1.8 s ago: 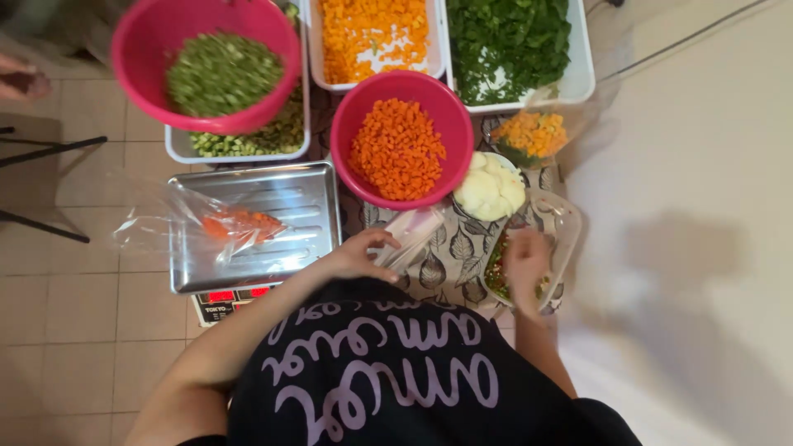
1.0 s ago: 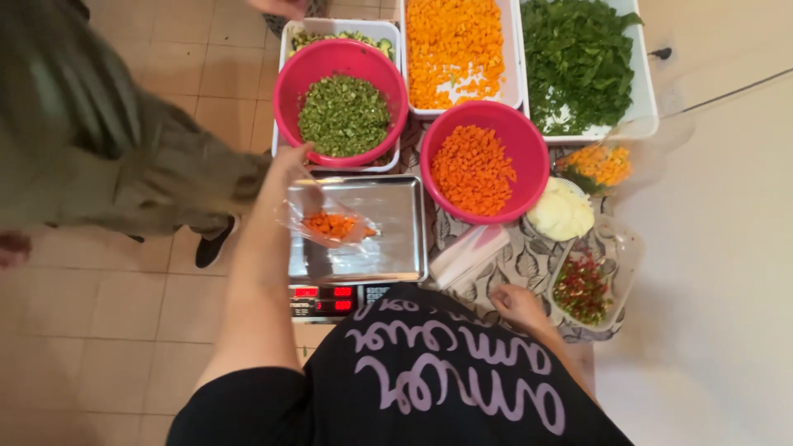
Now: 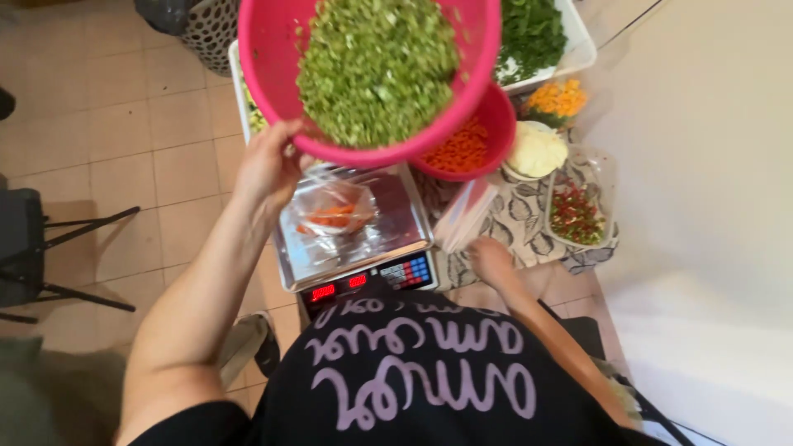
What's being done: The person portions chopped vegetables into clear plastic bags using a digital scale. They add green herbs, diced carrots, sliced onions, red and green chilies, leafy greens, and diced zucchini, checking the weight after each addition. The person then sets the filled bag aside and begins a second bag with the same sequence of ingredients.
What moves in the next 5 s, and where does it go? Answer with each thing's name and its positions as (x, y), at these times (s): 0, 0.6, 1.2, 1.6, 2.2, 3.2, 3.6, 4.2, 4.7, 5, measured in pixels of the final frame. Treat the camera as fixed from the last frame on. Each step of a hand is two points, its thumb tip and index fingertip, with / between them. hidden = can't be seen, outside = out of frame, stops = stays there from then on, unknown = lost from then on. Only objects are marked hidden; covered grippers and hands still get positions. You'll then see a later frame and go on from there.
pink bowl of chopped green herbs: (369, 59) (547, 211) (532, 250) (538, 239) (542, 243) (527, 255) stops
clear plastic bag with diced carrots: (332, 212) (332, 212) (332, 212) (332, 212) (332, 212) (332, 212) (349, 201) (350, 208) (348, 224) (347, 218)
handful of chopped green herbs: hidden hidden hidden hidden (538, 222) (540, 186) (342, 157) (341, 164) hidden hidden
left hand: (298, 121)/(293, 122) (470, 250)/(464, 250) (485, 283)/(475, 278) (481, 264)/(475, 267) (488, 278)/(473, 276) (343, 259)/(350, 240) (323, 189)/(324, 187) (317, 189)/(317, 189) (322, 244)/(321, 232) (315, 310)/(313, 303)
right hand: (468, 256)/(466, 246) (519, 220)/(510, 208) (624, 265)/(629, 252) (524, 274)/(520, 221) (532, 241)/(527, 220) (514, 177)/(522, 174) (329, 163)/(337, 161) (342, 180)/(341, 169) (339, 184)/(356, 183) (342, 172)/(347, 174)

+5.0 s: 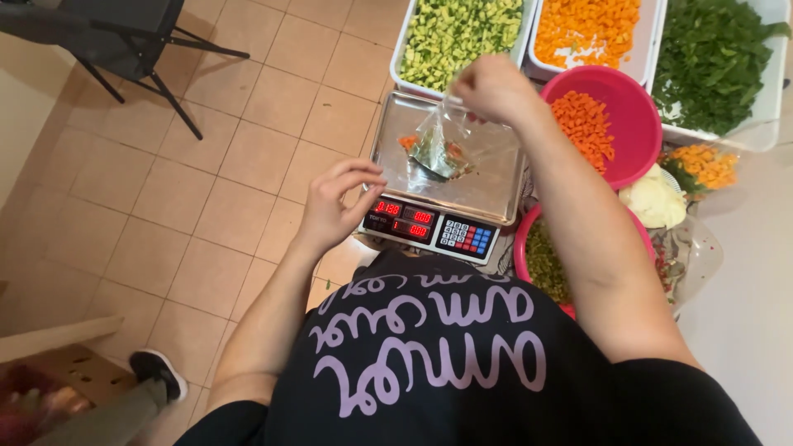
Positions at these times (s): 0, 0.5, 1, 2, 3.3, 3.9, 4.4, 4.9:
clear plastic bag with diced carrots: (437, 141) (448, 144) (448, 144) (448, 144) (453, 138) (440, 137) stops
handful of chopped green herbs: hidden hidden hidden hidden hidden hidden (581, 262) (505, 105)
left hand: (381, 191)/(383, 184) (380, 212)/(382, 210) (433, 225)/(437, 225) (513, 179)/(516, 179) (448, 116)/(458, 80) (389, 193)/(385, 181) (383, 195)/(380, 185) (340, 198)/(339, 190)
right hand: (461, 93)/(462, 100) (616, 160)/(609, 175) (542, 263)/(569, 252) (592, 258)/(598, 238) (495, 113)/(475, 109) (532, 268)/(559, 254) (568, 261)/(573, 251) (505, 106)/(501, 96)

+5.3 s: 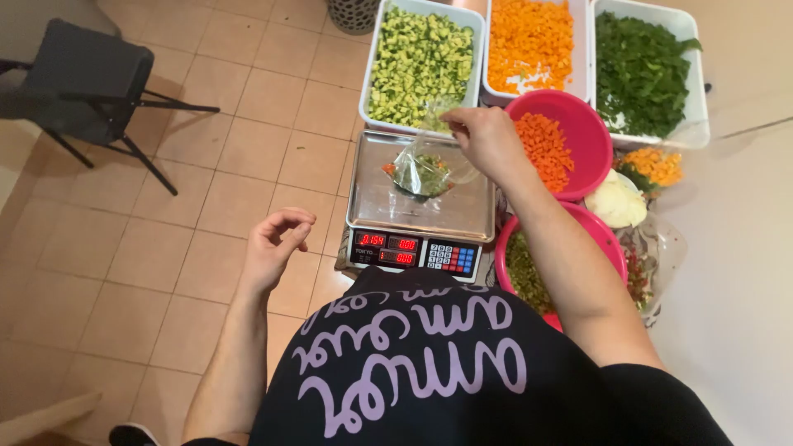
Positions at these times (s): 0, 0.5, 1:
left hand: (310, 225)/(311, 220) (338, 214)/(334, 190) (380, 206)/(381, 198)
right hand: (458, 131)/(445, 124) (527, 209)/(533, 206) (594, 209)/(609, 198)

